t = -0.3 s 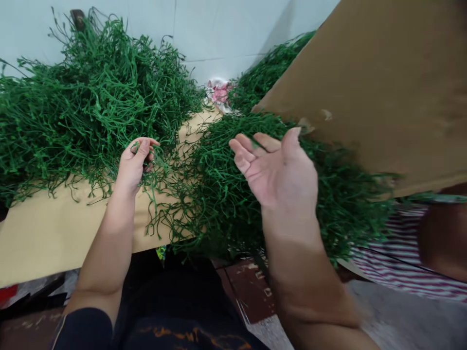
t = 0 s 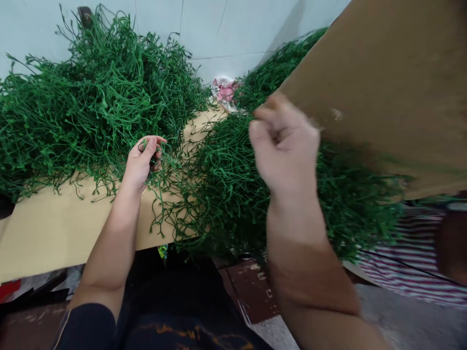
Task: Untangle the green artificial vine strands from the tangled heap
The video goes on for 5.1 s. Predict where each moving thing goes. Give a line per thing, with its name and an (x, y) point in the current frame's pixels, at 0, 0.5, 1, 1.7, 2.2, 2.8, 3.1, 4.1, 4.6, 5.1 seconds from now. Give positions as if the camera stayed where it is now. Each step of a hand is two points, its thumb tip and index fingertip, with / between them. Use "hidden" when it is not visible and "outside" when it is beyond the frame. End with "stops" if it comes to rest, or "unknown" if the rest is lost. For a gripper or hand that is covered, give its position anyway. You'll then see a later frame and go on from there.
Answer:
small tangled bunch of green vine strands: (159, 158) (157, 163) (158, 161) (161, 161) (159, 163) (157, 162) (161, 164) (162, 164) (172, 163) (172, 166)
left hand: (160, 135)/(163, 145) (157, 134)/(159, 146) (157, 135)/(160, 146) (158, 137)/(161, 147) (155, 133)/(157, 145) (155, 133)/(155, 145) (156, 133)/(156, 144) (155, 134)/(165, 146) (177, 148)/(186, 147) (174, 148)/(184, 150)
right hand: (248, 123)/(257, 100) (167, 171)/(181, 181) (238, 137)/(263, 101) (192, 167)/(196, 183) unknown

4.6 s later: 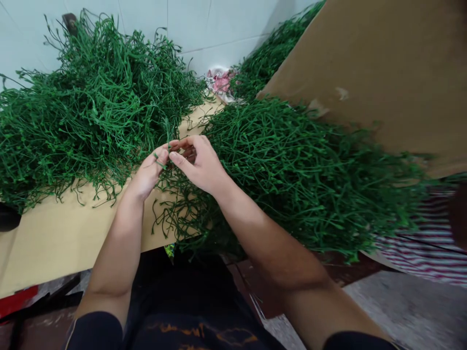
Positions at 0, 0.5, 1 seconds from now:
left hand: (169, 149)/(180, 146) (166, 148)/(179, 149) (173, 154)/(172, 156)
right hand: (166, 157)/(172, 152) (167, 150)/(178, 153) (183, 131)/(186, 138)

